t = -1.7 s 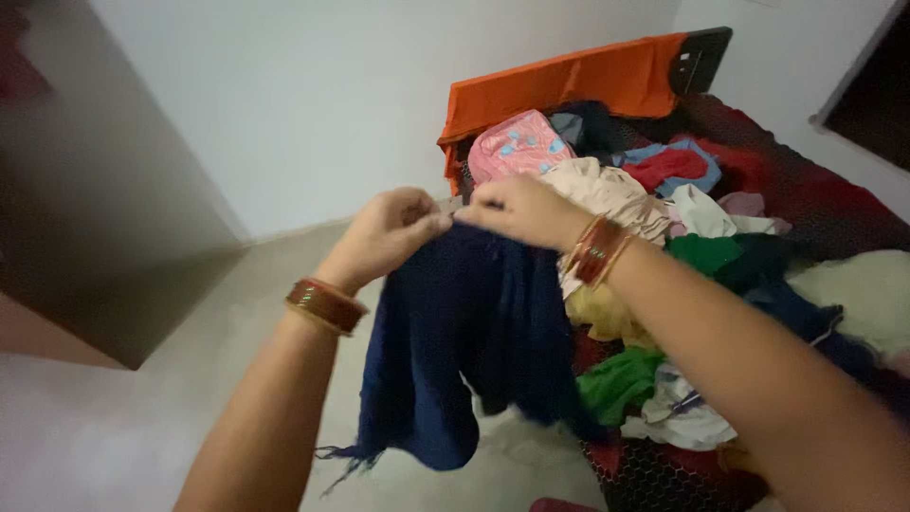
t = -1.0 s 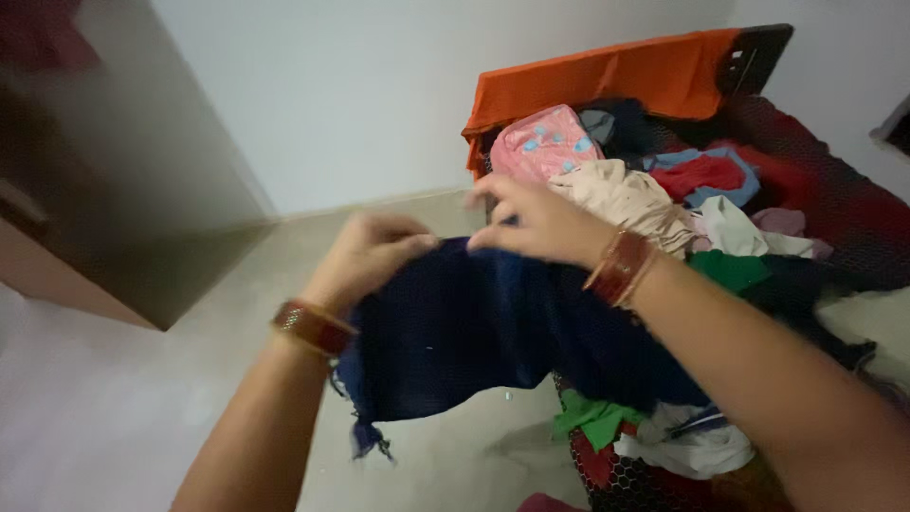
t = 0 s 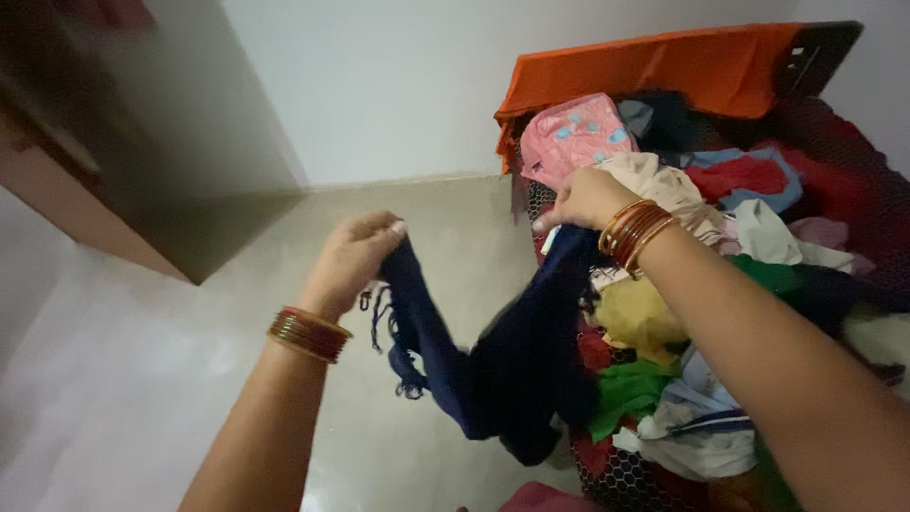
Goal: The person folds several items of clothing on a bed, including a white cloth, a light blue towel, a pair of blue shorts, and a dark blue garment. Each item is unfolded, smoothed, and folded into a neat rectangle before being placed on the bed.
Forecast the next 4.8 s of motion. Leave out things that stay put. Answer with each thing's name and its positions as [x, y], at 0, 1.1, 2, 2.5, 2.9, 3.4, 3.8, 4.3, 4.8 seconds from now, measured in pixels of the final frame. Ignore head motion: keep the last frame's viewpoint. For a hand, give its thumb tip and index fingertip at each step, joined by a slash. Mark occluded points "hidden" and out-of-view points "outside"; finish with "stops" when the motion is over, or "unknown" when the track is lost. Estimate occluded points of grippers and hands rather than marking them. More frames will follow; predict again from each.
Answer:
dark blue fringed scarf: [498, 373] [479, 353] [467, 346] [493, 376] [503, 395] [482, 372] [465, 347] [406, 310] [428, 316]
left hand: [401, 228]/[405, 233] [437, 227]/[449, 227] [470, 245]/[476, 243] [456, 280]/[475, 260] [482, 286]/[486, 260] [472, 274]/[481, 257] [455, 222]/[463, 206] [290, 105]/[298, 93] [260, 87]/[270, 83]
right hand: [543, 232]/[568, 223] [514, 268]/[526, 262] [486, 239]/[484, 238] [497, 261]/[502, 274] [484, 293]/[485, 288] [522, 271]/[498, 271] [470, 319]/[456, 305] [499, 332]/[488, 319] [520, 323]/[514, 314]

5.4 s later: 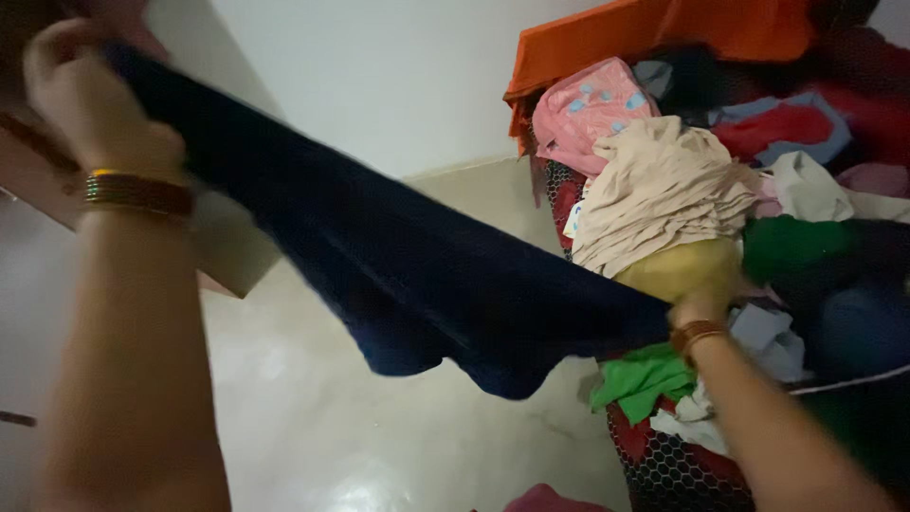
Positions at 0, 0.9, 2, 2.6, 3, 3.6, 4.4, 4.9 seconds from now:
dark blue fringed scarf: [412, 270] [326, 330] [462, 332] [431, 304] [426, 309] [437, 318] [433, 303] [455, 288]
left hand: [92, 63]/[85, 31] [142, 181]/[154, 157] [383, 164]/[422, 137] [239, 34]/[254, 3] [122, 141]/[131, 125] [101, 250]/[112, 239] [108, 289]/[117, 277] [114, 281]/[122, 281]
right hand: [668, 304]/[685, 299] [749, 209]/[741, 208] [446, 271]/[450, 258] [609, 419]/[613, 393] [733, 335]/[734, 303] [779, 227]/[787, 215] [761, 165]/[782, 154] [869, 84]/[858, 89]

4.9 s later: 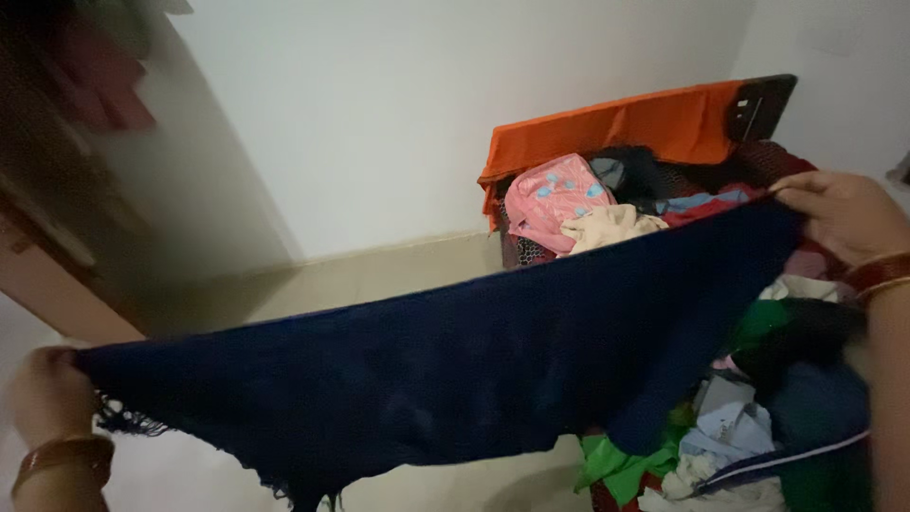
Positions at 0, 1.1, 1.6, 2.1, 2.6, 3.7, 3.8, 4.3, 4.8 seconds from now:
dark blue fringed scarf: [441, 370] [483, 430] [484, 458] [485, 434] [457, 380] [435, 387] [448, 379] [488, 328] [489, 295]
left hand: [68, 366]/[77, 365] [460, 333]/[461, 327] [461, 369]/[469, 354] [450, 323]/[461, 310] [403, 245]/[411, 230] [266, 279]/[270, 264] [262, 282]/[268, 268] [282, 257]/[287, 249] [254, 199]/[270, 199]
right hand: [786, 193]/[778, 195] [469, 337]/[473, 332] [503, 341]/[491, 321] [517, 407]/[496, 382] [520, 484]/[518, 441] [572, 375]/[588, 347] [585, 343]/[600, 313] [611, 257]/[625, 241] [731, 172]/[718, 189]

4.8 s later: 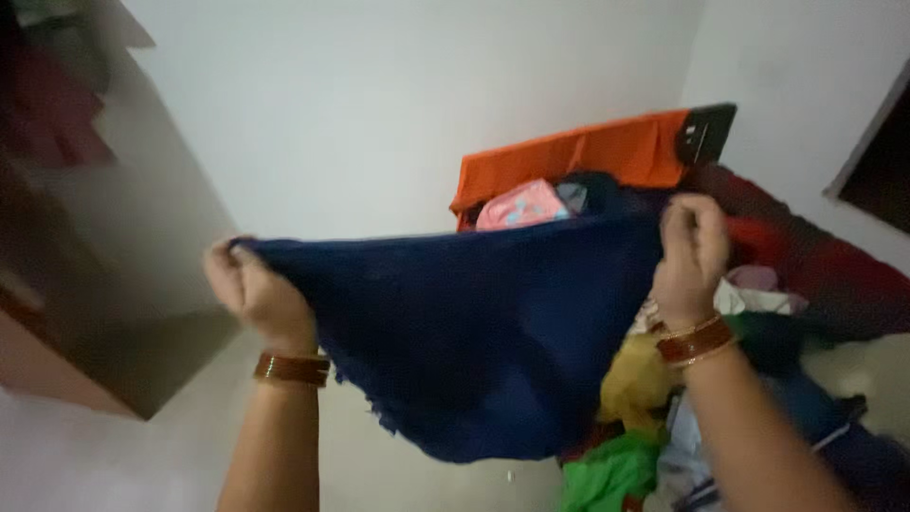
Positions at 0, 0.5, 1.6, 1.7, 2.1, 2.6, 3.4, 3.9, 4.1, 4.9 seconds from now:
dark blue fringed scarf: [469, 330] [460, 348] [529, 412] [516, 430] [507, 441] [517, 447] [570, 477] [615, 453] [610, 409] [608, 287]
left hand: [235, 245]/[251, 245] [414, 158]/[453, 161] [530, 392]/[500, 346] [522, 414]/[474, 374] [495, 444]/[451, 400] [487, 435]/[460, 405] [500, 436]/[498, 397] [574, 382]/[549, 368] [577, 323]/[555, 308] [558, 338]/[555, 327]
right hand: [680, 208]/[671, 222] [537, 152]/[496, 194] [562, 209]/[538, 238] [550, 230]/[535, 262] [513, 277]/[532, 289] [546, 298]/[558, 320] [610, 461]/[619, 412] [685, 424]/[660, 389] [662, 348]/[648, 319] [667, 349]/[637, 328]

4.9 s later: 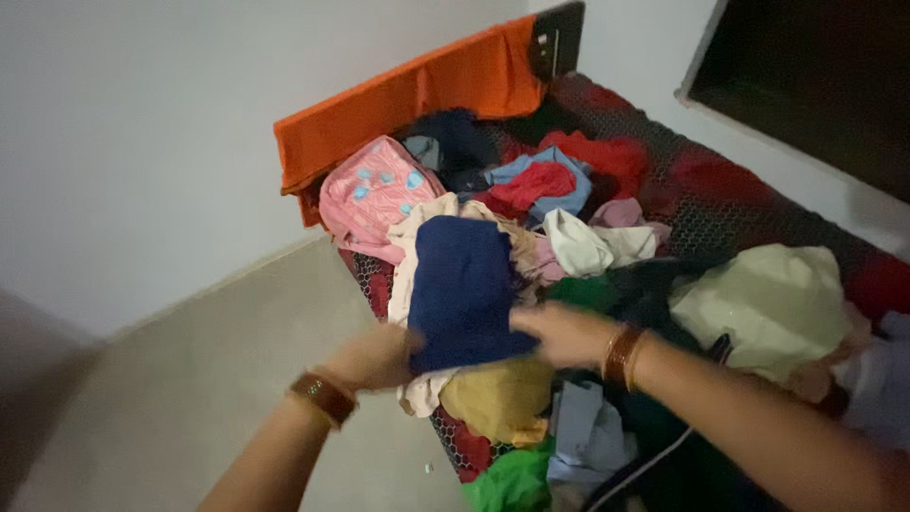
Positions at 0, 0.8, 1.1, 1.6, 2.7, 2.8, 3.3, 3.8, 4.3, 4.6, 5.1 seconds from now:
dark blue fringed scarf: [464, 292] [421, 118] [429, 125] [479, 306] [477, 276] [474, 274] [471, 257] [475, 265] [495, 298] [491, 293] [494, 301]
left hand: [414, 378]/[410, 361] [302, 24]/[301, 6] [337, 132]/[336, 121] [465, 424]/[472, 402] [455, 344]/[440, 336] [455, 344]/[440, 338] [483, 345]/[476, 302] [484, 364]/[485, 328] [478, 378]/[484, 370] [482, 358]/[460, 331] [471, 357]/[464, 352]
right hand: [539, 353]/[504, 333] outside [524, 81]/[488, 54] [579, 380]/[557, 363] [544, 296]/[555, 278] [543, 306]/[542, 295] [514, 340]/[491, 313] [540, 329]/[518, 325] [548, 336]/[535, 341] [534, 302]/[526, 293] [524, 372]/[504, 341]

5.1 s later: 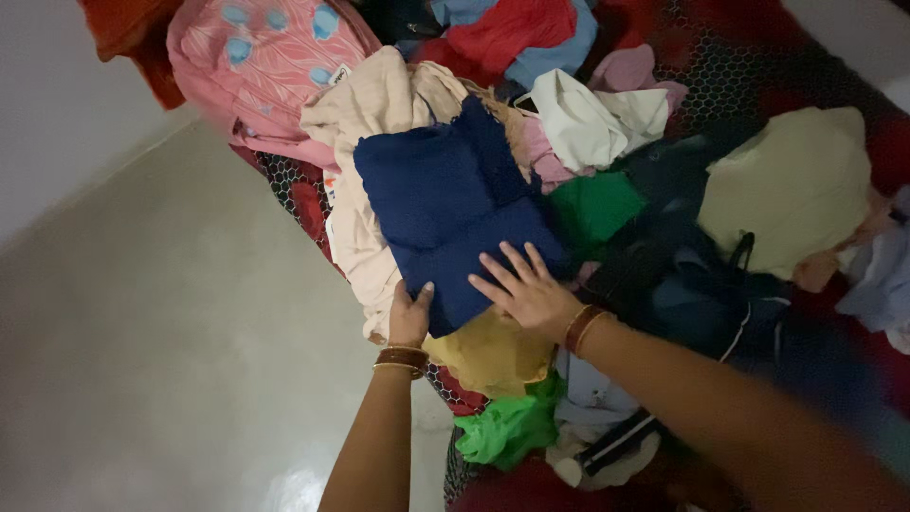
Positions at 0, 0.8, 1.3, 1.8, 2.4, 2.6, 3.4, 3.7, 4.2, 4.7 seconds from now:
dark blue fringed scarf: [455, 216] [458, 248] [458, 254] [504, 283] [908, 416] outside outside outside outside outside
pale blue garment with white trim: [882, 273] [882, 273] [882, 273] [882, 273] [882, 273] [882, 273] [882, 273] [882, 273] [882, 273] outside
left hand: [431, 284]/[422, 275] [383, 293]/[397, 290] [397, 274]/[420, 265] [436, 292]/[442, 254] [699, 342]/[701, 303] [769, 377]/[763, 339] [803, 380]/[770, 362] [759, 354]/[734, 343] [751, 323]/[730, 307] [757, 268]/[747, 270]
right hand: [498, 308]/[473, 277] [477, 222]/[467, 215] [466, 226]/[473, 217] [515, 250]/[504, 253] [811, 321]/[722, 304] [895, 380]/[789, 341] outside outside [847, 338]/[833, 320] outside

